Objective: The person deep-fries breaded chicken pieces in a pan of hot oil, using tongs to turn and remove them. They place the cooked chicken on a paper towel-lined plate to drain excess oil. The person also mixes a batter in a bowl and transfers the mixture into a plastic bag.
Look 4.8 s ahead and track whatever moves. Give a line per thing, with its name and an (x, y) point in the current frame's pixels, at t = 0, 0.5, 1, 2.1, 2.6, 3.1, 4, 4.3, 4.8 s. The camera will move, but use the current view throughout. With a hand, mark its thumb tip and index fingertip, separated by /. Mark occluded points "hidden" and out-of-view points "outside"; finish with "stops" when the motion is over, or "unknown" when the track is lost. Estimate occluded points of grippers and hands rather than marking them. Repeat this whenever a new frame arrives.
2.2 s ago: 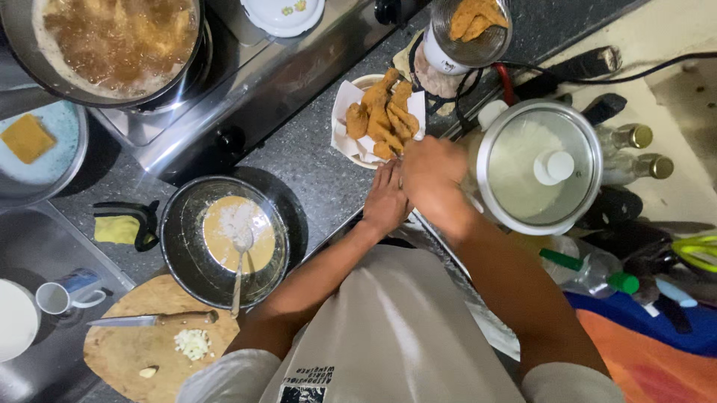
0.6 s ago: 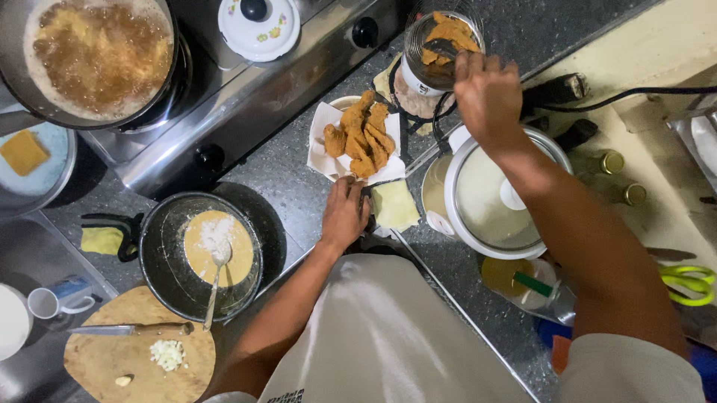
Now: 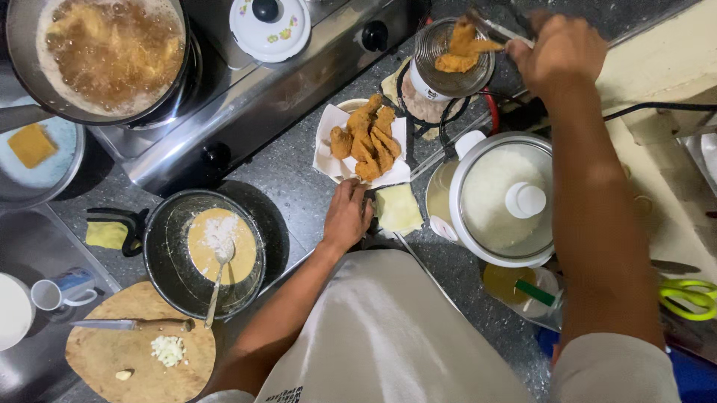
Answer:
metal tongs: (496, 30) (500, 66) (502, 54) outside (508, 74) (507, 85) (499, 82) (504, 74) (424, 148)
fried chicken piece: (463, 37) (461, 30) (460, 29) (450, 55) (450, 55) (450, 55) (443, 67) (447, 64) (380, 157)
right hand: (511, 45)/(535, 21) (508, 91)/(518, 99) (511, 77)/(526, 67) (497, 11)/(501, 12) (533, 95)/(555, 67) (527, 105)/(532, 73) (518, 96)/(524, 71) (530, 87)/(541, 69) (454, 151)/(460, 139)

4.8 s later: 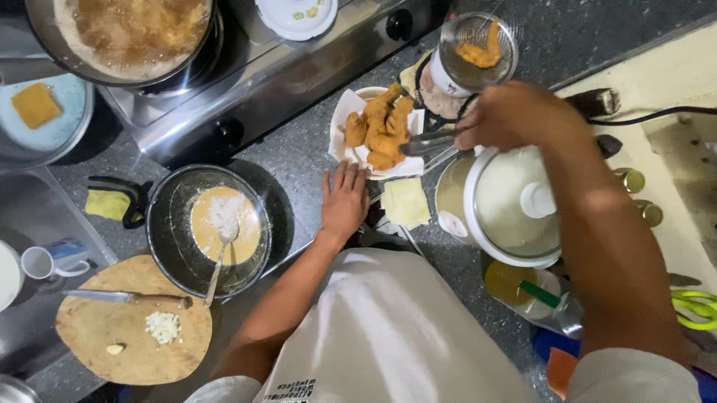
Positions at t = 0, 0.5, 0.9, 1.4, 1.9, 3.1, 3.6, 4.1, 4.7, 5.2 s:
metal tongs: (431, 141) (391, 147) (392, 151) (534, 74) (518, 98) (500, 114) (429, 209) (414, 225) (413, 221) (469, 201)
paper-lined bowl of fried chicken: (376, 132) (377, 137) (380, 141) (387, 149) (387, 145) (401, 140) (406, 153) (413, 155) (412, 153) (392, 161)
fried chicken piece: (387, 147) (376, 160) (374, 163) (390, 163) stops
V-shaped fried chicken wing: (483, 53) (483, 53) (483, 53) (483, 53) (492, 77) (513, 84) (476, 172) stops
left hand: (365, 192)/(363, 168) (362, 193)/(357, 165) (359, 196)/(358, 171) (358, 198)/(357, 179) (356, 195)/(357, 178) (354, 152)/(349, 153) (372, 186)/(369, 186) (382, 188)/(379, 187) (382, 185)/(381, 191) (368, 197)/(357, 209)
right hand: (461, 146)/(467, 135) (394, 144)/(407, 134) (394, 150)/(407, 135) (548, 100)/(565, 105) (526, 93)/(523, 117) (513, 160)/(507, 155) (427, 233)/(443, 221) (411, 243)/(428, 232) (409, 239)/(426, 229) (462, 226)/(474, 218)

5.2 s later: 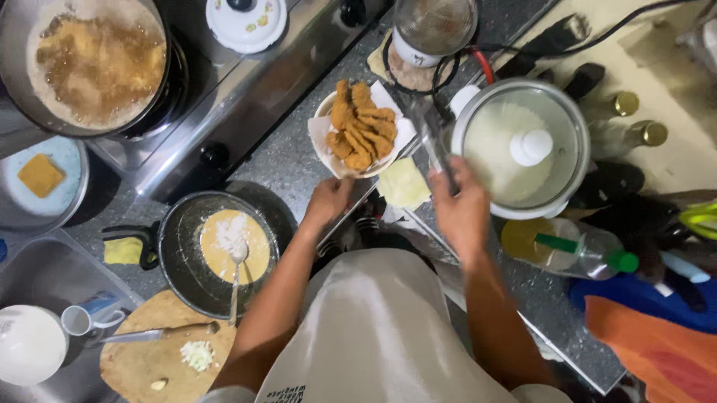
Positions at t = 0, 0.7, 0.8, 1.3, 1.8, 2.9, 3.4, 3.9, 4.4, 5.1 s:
metal tongs: (434, 146) (408, 7) (408, 6) outside outside (250, 180) (208, 147) outside (99, 23) (94, 10)
paper-lined bowl of fried chicken: (358, 132) (353, 106) stops
round wire strainer: (436, 22) (381, 1) (378, 1) (381, 1) outside stops
left hand: (350, 175)/(346, 190) (338, 10)/(326, 18) outside/(324, 3) (338, 6)/(332, 13) (435, 76)/(429, 80) (298, 242)/(287, 233) (284, 232)/(276, 213) (286, 220)/(285, 208) (284, 207)/(284, 200) (273, 201)/(280, 194)
right hand: (433, 173)/(446, 160) (425, 26)/(435, 21) (427, 24)/(437, 18) (429, 9)/outside (434, 23)/(423, 24) (268, 219)/(264, 212) (231, 190)/(233, 176) outside outside outside

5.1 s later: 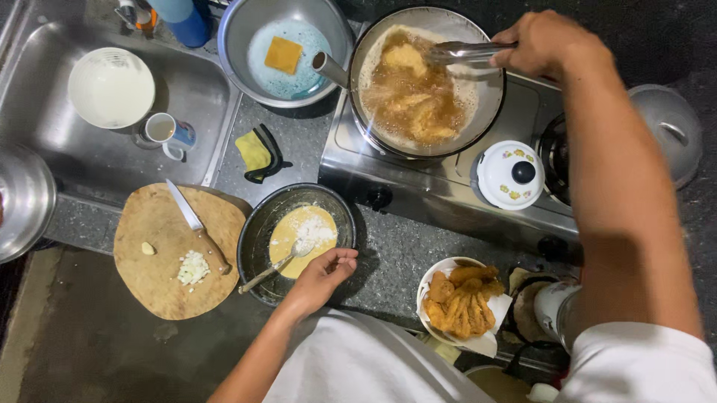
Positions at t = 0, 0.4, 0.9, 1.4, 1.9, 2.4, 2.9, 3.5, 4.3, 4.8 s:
metal tongs: (466, 56) (466, 66) (466, 119) (473, 122) (466, 120) (430, 142) (437, 194) (552, 357) (545, 337) (579, 385)
small white floral lid with black knob: (511, 175) (511, 175) (511, 175) (511, 175) (511, 175) (511, 175) (511, 175) (511, 175) (628, 349) (645, 343)
left hand: (353, 264)/(356, 256) (354, 265)/(358, 257) (352, 266)/(357, 257) (339, 271)/(346, 262) (344, 281)/(352, 273) (385, 246)/(389, 240) (413, 245)/(412, 244) (505, 234)/(521, 210) (608, 335)/(641, 312) (633, 336)/(669, 316)
right hand: (495, 64)/(490, 43) (495, 92)/(498, 56) (485, 142)/(496, 115) (488, 146)/(501, 115) (467, 165)/(490, 138) (409, 171)/(410, 162) (419, 218)/(415, 204) (512, 347)/(521, 336) (526, 328)/(531, 325) (483, 353)/(477, 332)

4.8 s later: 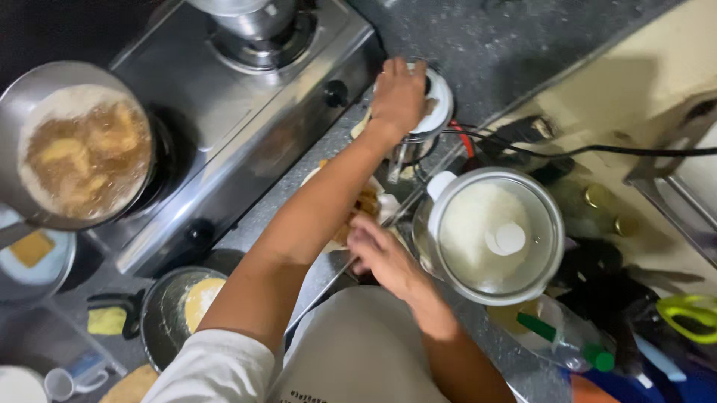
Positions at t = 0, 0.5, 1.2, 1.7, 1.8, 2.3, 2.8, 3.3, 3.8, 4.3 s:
small white floral lid with black knob: (423, 101) (451, 92) stops
left hand: (430, 102)/(420, 64) (380, 218)/(369, 196) outside outside outside outside outside outside outside outside
right hand: (354, 243)/(346, 235) (400, 344)/(384, 338) outside outside outside outside outside outside outside outside

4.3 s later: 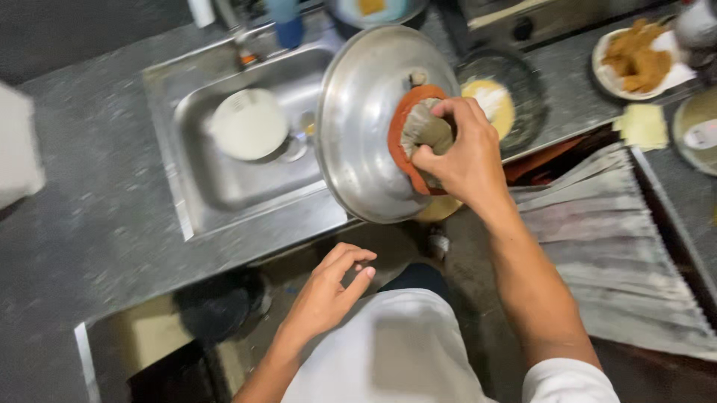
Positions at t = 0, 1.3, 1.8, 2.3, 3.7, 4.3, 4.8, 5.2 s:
large metal lid with red-edged pot holder: (392, 125) outside outside hidden outside outside outside hidden
black mixing bowl of batter: (502, 101) (502, 101) (502, 101) (502, 101) (502, 88) (514, 80) (512, 75) (510, 74)
metal spoon: (511, 166) (511, 166) (511, 166) (511, 166) (505, 85) (487, 98) (477, 95) (486, 72)
left hand: (370, 273)/(371, 258) (564, 61)/(553, 63) (550, 63)/(539, 69) (502, 126)/(498, 135) (507, 126)/(502, 139) (502, 108)/(501, 119) (487, 90)/(482, 101) (482, 79)/(476, 91)
right hand: (422, 147)/(437, 113) outside outside unknown

